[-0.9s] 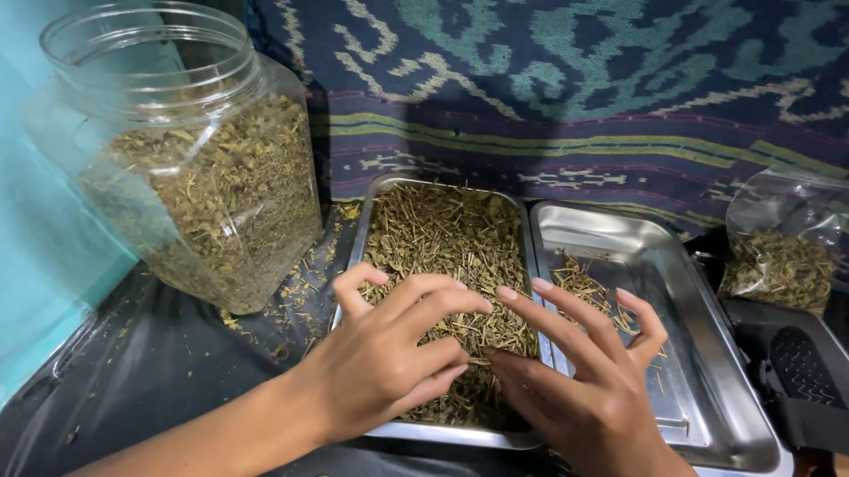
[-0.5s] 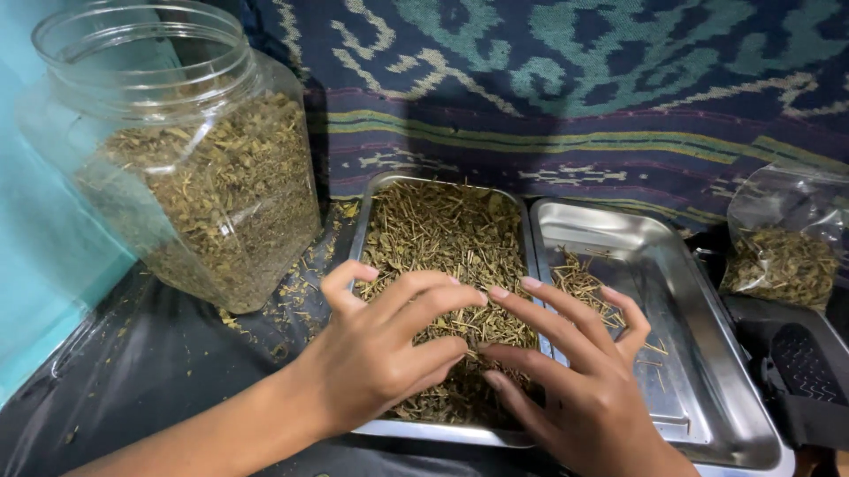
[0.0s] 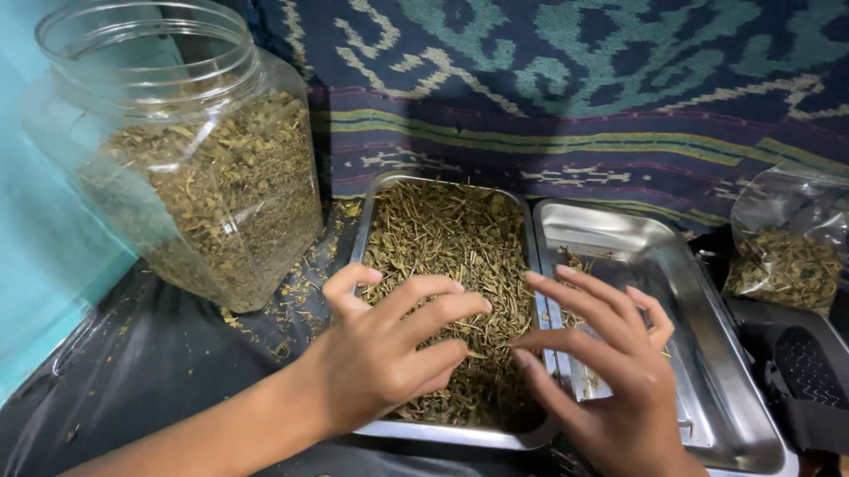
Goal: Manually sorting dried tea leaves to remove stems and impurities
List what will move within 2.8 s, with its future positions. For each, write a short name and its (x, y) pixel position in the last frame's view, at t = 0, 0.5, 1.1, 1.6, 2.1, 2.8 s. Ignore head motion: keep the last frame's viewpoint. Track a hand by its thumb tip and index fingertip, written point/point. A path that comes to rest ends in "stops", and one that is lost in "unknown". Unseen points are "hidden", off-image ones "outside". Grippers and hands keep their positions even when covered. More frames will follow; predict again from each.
small dried tea leaf piece: (471, 354) (417, 265) hidden hidden hidden hidden
left hand: (453, 340)/(444, 362) (415, 250)/(401, 258) (129, 35)/(105, 56) (409, 317)/(424, 308) (403, 328)/(415, 336) (441, 350)/(427, 351)
right hand: (521, 353)/(516, 354) (501, 354)/(493, 349) (498, 360)/(485, 351) (497, 358)/(497, 328) (502, 354)/(494, 333) (496, 366)/(497, 365)

